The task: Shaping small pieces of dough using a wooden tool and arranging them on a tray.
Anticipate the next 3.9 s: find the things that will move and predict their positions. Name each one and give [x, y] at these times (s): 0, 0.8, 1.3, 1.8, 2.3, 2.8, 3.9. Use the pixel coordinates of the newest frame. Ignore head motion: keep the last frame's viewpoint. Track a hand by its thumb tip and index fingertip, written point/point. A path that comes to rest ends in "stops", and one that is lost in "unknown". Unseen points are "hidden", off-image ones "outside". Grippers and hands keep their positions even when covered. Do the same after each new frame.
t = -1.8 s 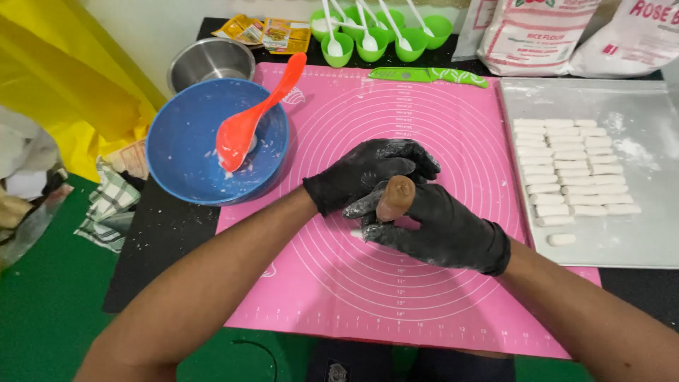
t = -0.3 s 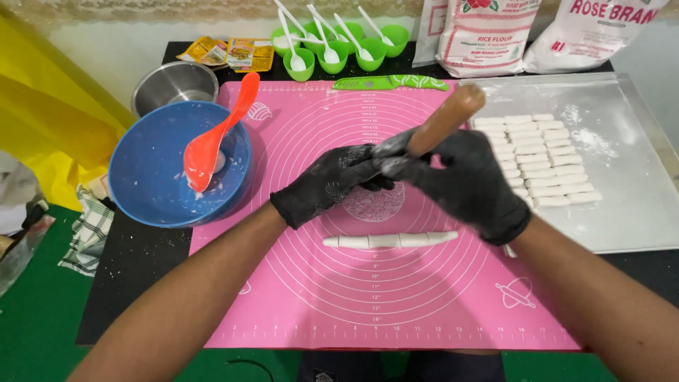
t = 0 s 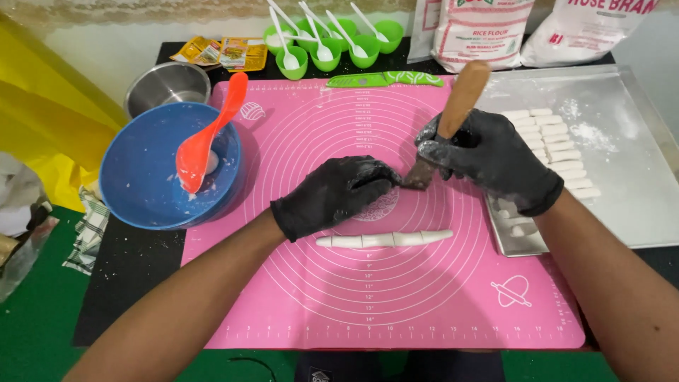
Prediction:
wooden-handled metal scraper: [443, 132] [423, 154] [415, 161] [439, 127] [416, 163] [411, 169] [410, 177]
left hand: [392, 186]/[390, 185] [421, 243]/[413, 162] [418, 263]/[421, 172] [412, 266]/[393, 160] [412, 265]/[394, 164] [413, 258]/[397, 166] [403, 264]/[399, 168]
right hand: [422, 146]/[425, 141] [413, 173]/[411, 159] [408, 177]/[405, 169] [427, 137]/[424, 125] [409, 177]/[410, 171] [405, 184]/[398, 173] [405, 192]/[397, 187]

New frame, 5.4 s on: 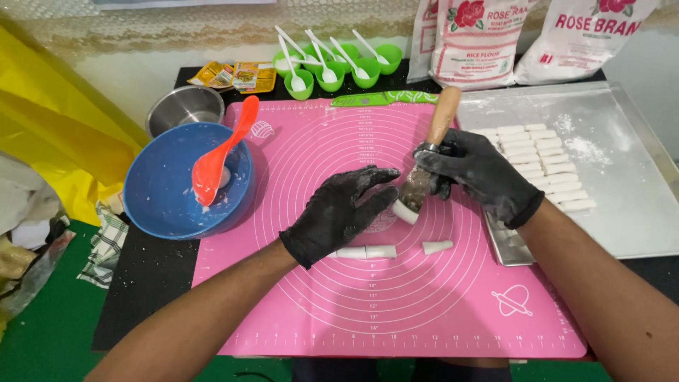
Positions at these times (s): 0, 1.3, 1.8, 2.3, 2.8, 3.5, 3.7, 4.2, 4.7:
wooden-handled metal scraper: [431, 147] [439, 163] [438, 164] [439, 164] [437, 163] [445, 154] [444, 152] [446, 153] [461, 135]
short white dough piece: [404, 212] [372, 171] [371, 171] [368, 169] [376, 181] [379, 183] [378, 181] [372, 169] [370, 171]
left hand: [397, 197]/[395, 171] [384, 172]/[376, 164] [382, 166]/[377, 163] [381, 170]/[375, 163] [379, 164]/[375, 166] [383, 166]/[382, 170] [381, 164]/[381, 165] [387, 173]/[379, 162] [386, 170]/[381, 159]
right hand: [419, 160]/[421, 156] [411, 180]/[418, 165] [410, 177]/[419, 160] [411, 178]/[420, 160] [410, 179]/[419, 159] [413, 163]/[421, 151] [415, 161]/[420, 149] [417, 161]/[422, 150] [432, 141]/[442, 135]

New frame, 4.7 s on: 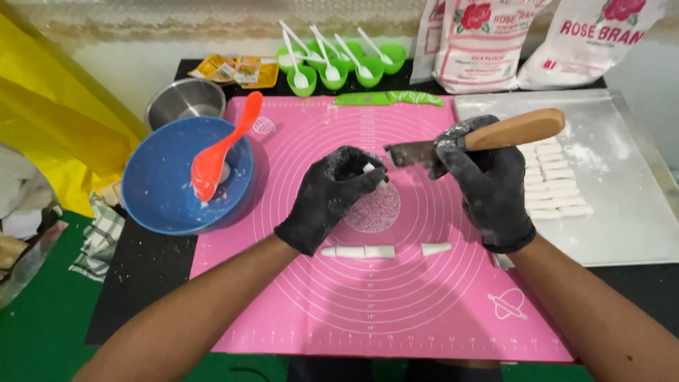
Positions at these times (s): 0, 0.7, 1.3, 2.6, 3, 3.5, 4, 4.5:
wooden-handled metal scraper: [467, 141] [426, 153] [423, 164] [419, 145] stops
short white dough piece: [373, 174] [380, 181] [381, 180] [393, 175] [394, 184] [396, 188] [390, 182] [390, 180]
left hand: [390, 173]/[384, 162] [382, 165]/[383, 162] [383, 166]/[384, 156] [385, 175]/[382, 155] [389, 184]/[385, 165] [396, 189]/[395, 164] [385, 179]/[387, 155] [389, 188]/[383, 163]
right hand: [437, 146]/[447, 139] [422, 161]/[432, 131] [417, 167]/[423, 142] [393, 183]/[396, 163] [389, 193]/[395, 170] [389, 197]/[397, 178] [388, 197]/[390, 168] [393, 189]/[399, 172]

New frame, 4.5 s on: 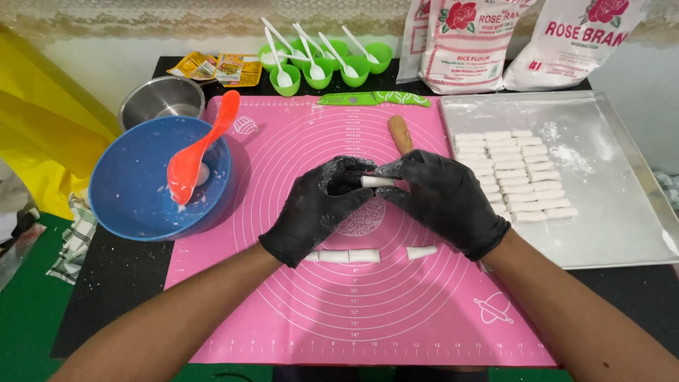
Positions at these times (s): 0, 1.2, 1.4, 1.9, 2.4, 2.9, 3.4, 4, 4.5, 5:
short white dough piece: [377, 181] [391, 180] [444, 135] [561, 209] [576, 227] [565, 227] stops
left hand: [375, 190]/[370, 163] [369, 175]/[371, 155] [367, 170]/[371, 155] [367, 178]/[374, 167] stops
right hand: [380, 191]/[386, 173] [384, 185]/[388, 167] [434, 142]/[440, 120] [560, 219]/[558, 191] [579, 235]/[577, 213] [568, 239]/[564, 211] [577, 236]/[572, 218] [588, 232]/[584, 215] [572, 241]/[566, 219] [585, 241]/[569, 219]

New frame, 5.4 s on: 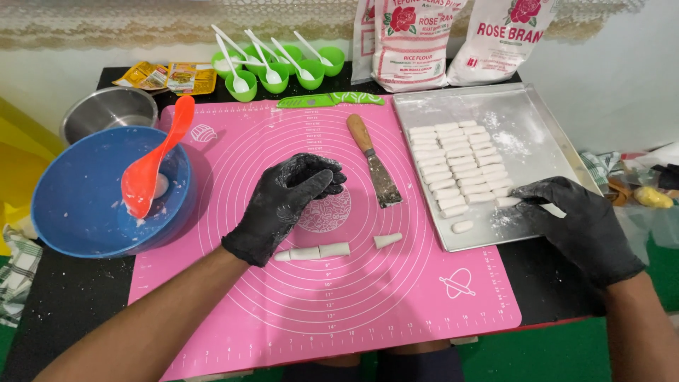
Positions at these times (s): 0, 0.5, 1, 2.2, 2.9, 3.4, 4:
wooden-handled metal scraper: [372, 159] [372, 159] [372, 159] [357, 144] [370, 127] [367, 133] [348, 148]
left hand: [328, 175]/[336, 168] [330, 173]/[336, 169] [334, 182]/[337, 172] [328, 183]/[326, 159] stops
right hand: [525, 214]/[517, 194] [521, 210]/[513, 190] [409, 183]/[405, 163] [347, 160]/[353, 143] [363, 145]/[371, 128] [362, 153]/[366, 136] [347, 170]/[345, 147]

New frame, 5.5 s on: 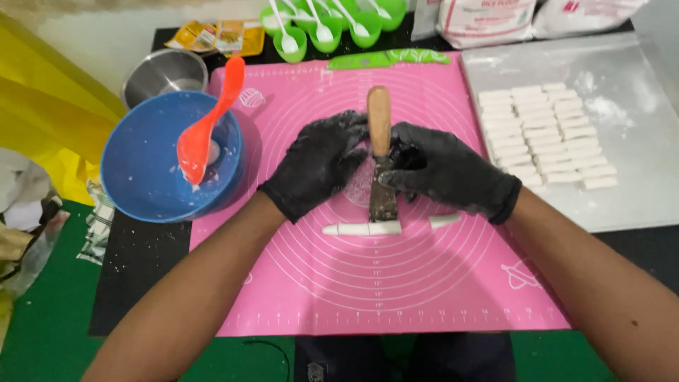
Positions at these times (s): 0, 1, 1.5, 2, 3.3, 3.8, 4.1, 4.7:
wooden-handled metal scraper: [381, 156] [390, 196] [442, 67] [423, 95] [406, 125] [441, 67] [419, 113] [407, 87]
short white dough piece: [384, 227] [423, 262] [400, 145] [390, 141] [382, 137] [384, 142] [384, 134] [381, 129]
left hand: [374, 151]/[376, 125] [367, 150]/[374, 121] [382, 123]/[401, 141] [381, 132]/[393, 137] [371, 127]/[388, 131] [377, 124]/[392, 127] [385, 143]/[394, 122] [386, 137]/[385, 126]
right hand: [382, 182]/[379, 148] [400, 208]/[379, 181] [432, 91]/[436, 60] [408, 114]/[427, 97] [383, 134]/[408, 113] [437, 88]/[458, 59] [426, 121]/[425, 88] [378, 140]/[377, 105]

